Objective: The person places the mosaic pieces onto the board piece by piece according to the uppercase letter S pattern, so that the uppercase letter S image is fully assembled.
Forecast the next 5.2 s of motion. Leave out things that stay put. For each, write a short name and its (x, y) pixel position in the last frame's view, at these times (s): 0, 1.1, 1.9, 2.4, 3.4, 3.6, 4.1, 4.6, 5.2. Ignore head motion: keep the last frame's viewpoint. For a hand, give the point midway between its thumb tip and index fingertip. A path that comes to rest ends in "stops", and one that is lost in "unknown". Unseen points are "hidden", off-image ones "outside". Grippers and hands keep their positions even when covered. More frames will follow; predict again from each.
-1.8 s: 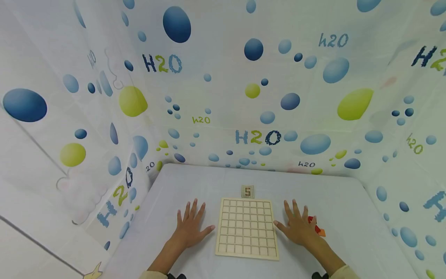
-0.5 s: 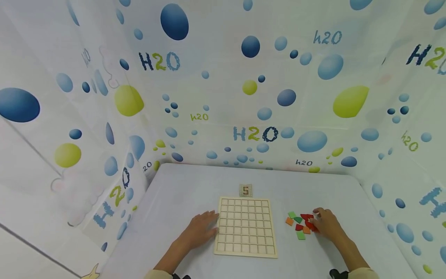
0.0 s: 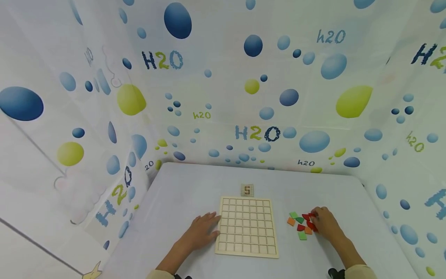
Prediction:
red quarter-circle mosaic tile: (311, 215) (315, 214) (295, 203) (263, 205) (253, 207) stops
right hand: (306, 216) (310, 216) (288, 205) (256, 207) (245, 210) (246, 212) (250, 211) (284, 209) (285, 221)

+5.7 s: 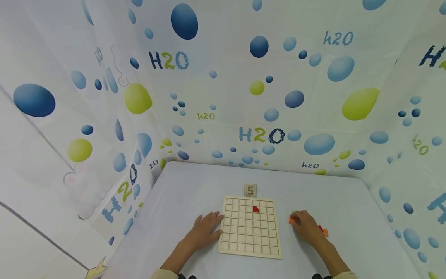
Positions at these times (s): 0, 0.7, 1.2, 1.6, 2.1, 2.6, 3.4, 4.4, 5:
orange square mosaic tile: (292, 222) (283, 212) (265, 205) (252, 206) (248, 208) stops
right hand: (286, 222) (277, 211) (259, 205) (246, 205) (243, 211) (242, 210) (242, 210) (294, 216) (305, 221)

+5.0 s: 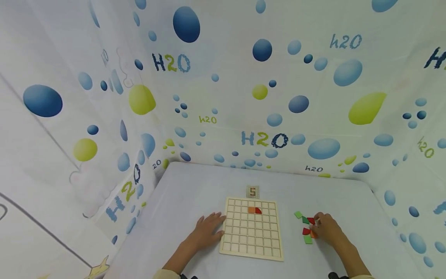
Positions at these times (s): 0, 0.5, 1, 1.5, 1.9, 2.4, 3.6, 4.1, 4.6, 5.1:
red quarter-circle mosaic tile: hidden (316, 223) (313, 225) (311, 227) (309, 225) (303, 222) (247, 207) (242, 211) stops
right hand: (308, 223) (309, 224) (306, 227) (305, 227) (303, 225) (297, 223) (241, 209) (235, 212) stops

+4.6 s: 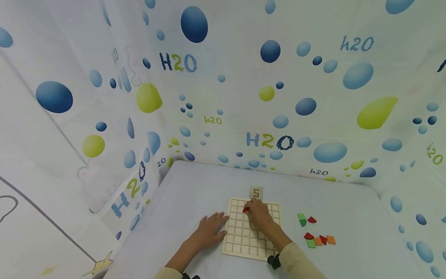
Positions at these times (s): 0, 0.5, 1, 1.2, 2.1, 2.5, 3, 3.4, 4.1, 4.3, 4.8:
right hand: (240, 212) (239, 211) (241, 213) (241, 213) (240, 215) (242, 216) (267, 216) (299, 218) (311, 226) (318, 234) (324, 242)

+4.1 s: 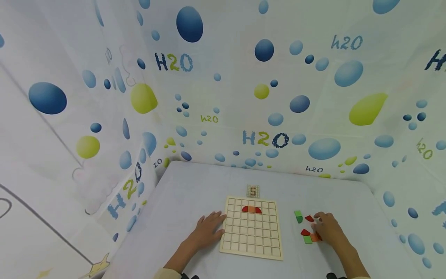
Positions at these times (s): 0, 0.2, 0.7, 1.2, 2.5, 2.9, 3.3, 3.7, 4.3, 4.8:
orange square mosaic tile: hidden hidden (328, 238) (327, 237) (258, 209) (245, 213) stops
right hand: (308, 222) (314, 230) (320, 238) (322, 238) (250, 211) (238, 216) (237, 217) (237, 218) (248, 217) (287, 213)

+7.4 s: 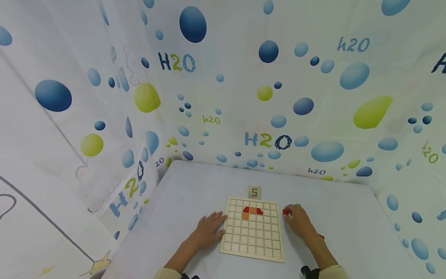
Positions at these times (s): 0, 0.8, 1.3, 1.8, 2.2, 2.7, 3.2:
red quarter-circle mosaic tile: (286, 212) (250, 221) (245, 221) stops
right hand: (279, 214) (244, 223) (239, 226) (240, 225) (240, 225) (265, 217) (300, 226)

